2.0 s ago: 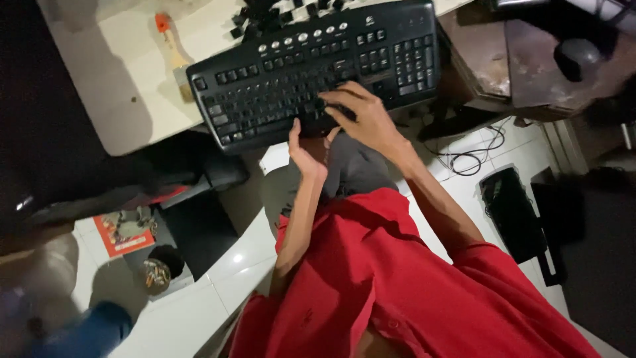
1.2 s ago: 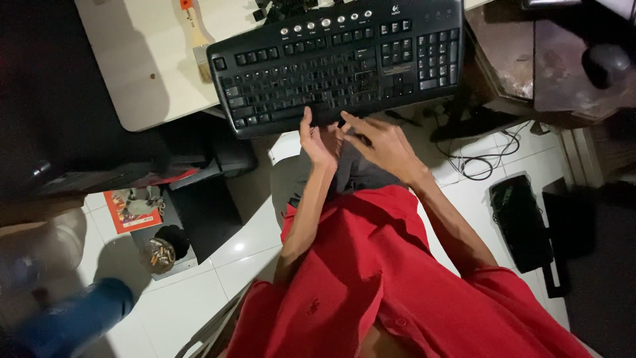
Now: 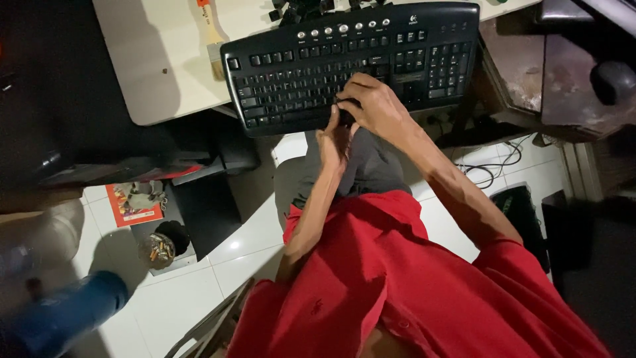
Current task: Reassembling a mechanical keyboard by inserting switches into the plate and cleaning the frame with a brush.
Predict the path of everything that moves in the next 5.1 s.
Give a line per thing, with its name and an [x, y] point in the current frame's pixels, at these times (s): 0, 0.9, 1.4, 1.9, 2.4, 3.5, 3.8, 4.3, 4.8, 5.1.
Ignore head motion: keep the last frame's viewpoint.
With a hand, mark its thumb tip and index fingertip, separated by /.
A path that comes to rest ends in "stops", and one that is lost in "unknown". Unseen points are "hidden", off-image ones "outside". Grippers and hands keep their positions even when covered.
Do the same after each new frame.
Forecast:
black Logitech keyboard: [352, 69] [349, 66] [349, 71] [351, 65] [358, 73] [353, 72] [348, 76] [348, 79] [348, 98] [343, 102]
left hand: [334, 100]/[337, 113] [329, 95]/[318, 120] [334, 102]/[335, 103] [335, 97]/[336, 96] [333, 114]/[333, 110] [327, 118]/[332, 116] [339, 114]/[330, 118] [342, 105]/[315, 119] [334, 143]/[321, 152] [331, 142]/[326, 141]
right hand: [339, 104]/[340, 100] [337, 102]/[343, 102] [334, 111]/[328, 102] [333, 110]/[341, 108] [338, 109]/[349, 109] [334, 121]/[346, 114] [340, 121]/[338, 104] [348, 112]/[345, 104] [391, 13]/[383, 6] [394, 22]/[382, 12]

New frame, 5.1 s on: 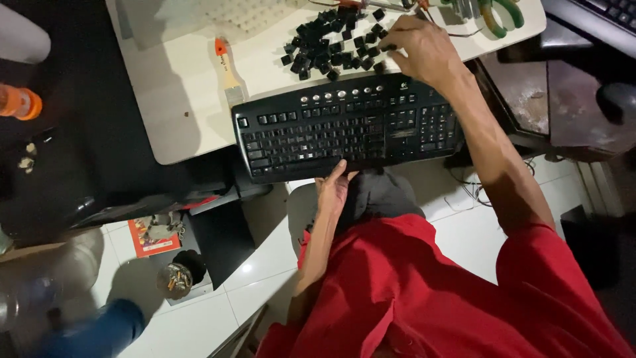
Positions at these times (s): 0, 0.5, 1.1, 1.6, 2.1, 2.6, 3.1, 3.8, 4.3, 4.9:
black keycap: hidden [383, 56] [400, 41] [407, 40] [389, 39] [395, 38] hidden hidden hidden hidden
left hand: [340, 166]/[336, 165] [336, 167]/[330, 172] [338, 163]/[333, 174] [338, 165]/[329, 174] [339, 167]/[330, 167] [338, 166]/[332, 160] [338, 164]/[335, 164] [343, 165]/[334, 152] [340, 163]/[337, 166] [344, 165]/[341, 154]
right hand: [397, 52]/[384, 44] [387, 62]/[381, 51] [407, 47]/[400, 40] [413, 44]/[412, 38] [397, 43]/[387, 41] [390, 50]/[389, 33] [379, 62]/[369, 44] [377, 67]/[380, 51] [370, 92]/[361, 74] [360, 106]/[355, 85]

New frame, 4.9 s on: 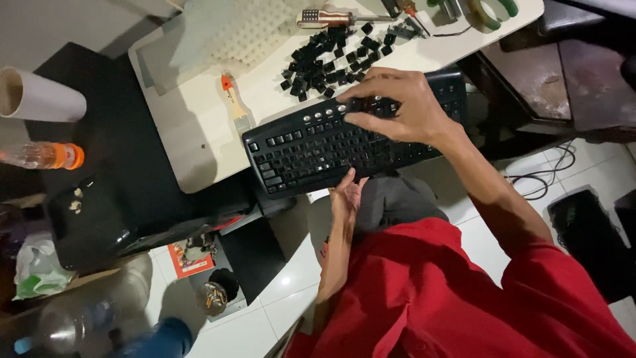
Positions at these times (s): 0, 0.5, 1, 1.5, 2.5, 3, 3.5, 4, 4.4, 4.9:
black keycap: hidden [368, 45] [368, 45] [368, 45] [365, 41] [364, 42] [370, 77] [382, 44] hidden hidden
black keycap: hidden [364, 30] [364, 30] [364, 30] [364, 30] [364, 30] [364, 30] [364, 30] [361, 32] [352, 39]
left hand: [353, 174]/[350, 163] [349, 177]/[341, 173] [349, 177]/[339, 170] [349, 177]/[340, 170] [347, 172]/[345, 172] [348, 174]/[342, 166] [348, 173]/[340, 162] [348, 175]/[338, 163] [347, 175]/[338, 163] [348, 175]/[342, 169]
right hand: [351, 118]/[343, 99] [340, 146]/[340, 126] [342, 145]/[338, 127] [337, 126]/[340, 104] [365, 39]/[361, 35] [372, 39]/[363, 29] [379, 79]/[370, 68] [387, 60]/[380, 54] [363, 33]/[368, 24] [363, 40]/[354, 31]

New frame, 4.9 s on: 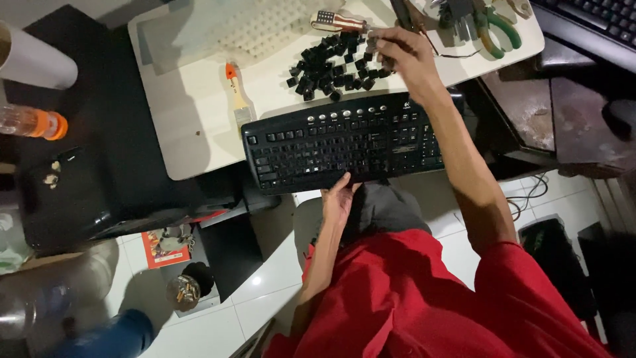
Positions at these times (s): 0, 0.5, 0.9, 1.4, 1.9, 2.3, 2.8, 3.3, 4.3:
black Logitech keyboard: [353, 140] [352, 138] [352, 139] [346, 138] [338, 136] [328, 138] [325, 142] [336, 140] [337, 138]
black keycap: [373, 43] [383, 62] [389, 66] [400, 70] [413, 85] [419, 91] [414, 99] [411, 102] [366, 136]
left hand: [347, 179]/[341, 172] [345, 177]/[336, 173] [347, 178]/[337, 164] [344, 176]/[338, 165] [332, 168]/[327, 161] [323, 171]/[316, 161] [323, 177]/[316, 176] [327, 177]/[323, 166] [332, 177]/[325, 165]
right hand: [380, 45]/[372, 35] [393, 63]/[379, 55] [400, 64]/[383, 55] [399, 78]/[391, 62] [409, 87]/[403, 75] [402, 101]/[408, 81] [402, 105]/[398, 87] [404, 111]/[404, 93] [363, 139]/[361, 132]

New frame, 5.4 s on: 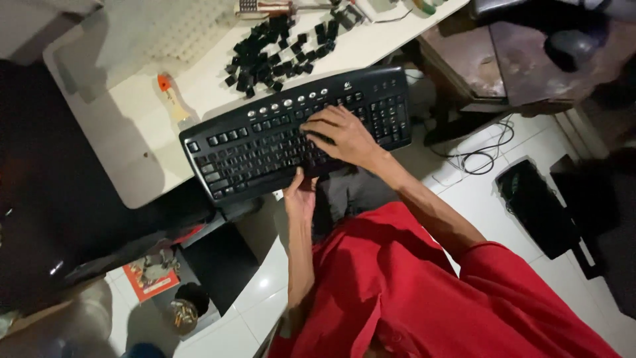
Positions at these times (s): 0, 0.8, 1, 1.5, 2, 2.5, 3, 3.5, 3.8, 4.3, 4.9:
black Logitech keyboard: [297, 134] [296, 133] [296, 133] [298, 132] [303, 134] [299, 137] [301, 138] [303, 138] [299, 139] [288, 153] [309, 128]
left hand: [301, 174]/[294, 165] [301, 170]/[292, 160] [301, 171]/[291, 160] [302, 170]/[290, 160] [306, 169]/[291, 159] [296, 176]/[288, 165] [291, 178]/[287, 158] [297, 186]/[290, 158] [295, 186]/[287, 156] [297, 196]/[295, 176] [354, 176]/[325, 155]
right hand: [308, 133]/[305, 129] [309, 135]/[305, 131] [309, 134]/[306, 130] [305, 135]/[303, 130] [304, 137]/[301, 132] [305, 138]/[303, 134] [306, 140]/[305, 134] [311, 141]/[310, 135] [309, 143]/[310, 137] [310, 162]/[309, 153] [349, 156]/[335, 141]

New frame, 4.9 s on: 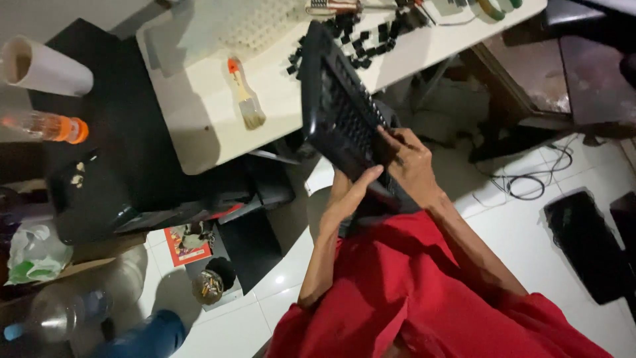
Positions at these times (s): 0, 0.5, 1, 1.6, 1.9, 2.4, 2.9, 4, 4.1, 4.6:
black Logitech keyboard: [350, 114] [375, 105] [389, 94] [382, 94] [368, 95] [371, 84] [384, 64] [377, 71] [373, 76] [369, 84]
left hand: [388, 164]/[361, 144] [410, 165]/[386, 138] [429, 177]/[371, 121] [409, 170]/[362, 123] [406, 171]/[360, 127] [404, 155]/[356, 116] [396, 138]/[362, 108] [393, 162]/[365, 126] stops
right hand: [386, 145]/[374, 128] [406, 133]/[404, 126] [381, 140]/[394, 121] [378, 131]/[381, 147] [378, 144]/[375, 126] [377, 134]/[376, 121] [383, 120]/[385, 119] [375, 122]/[384, 125] [382, 116]/[387, 126] [379, 119]/[383, 120]

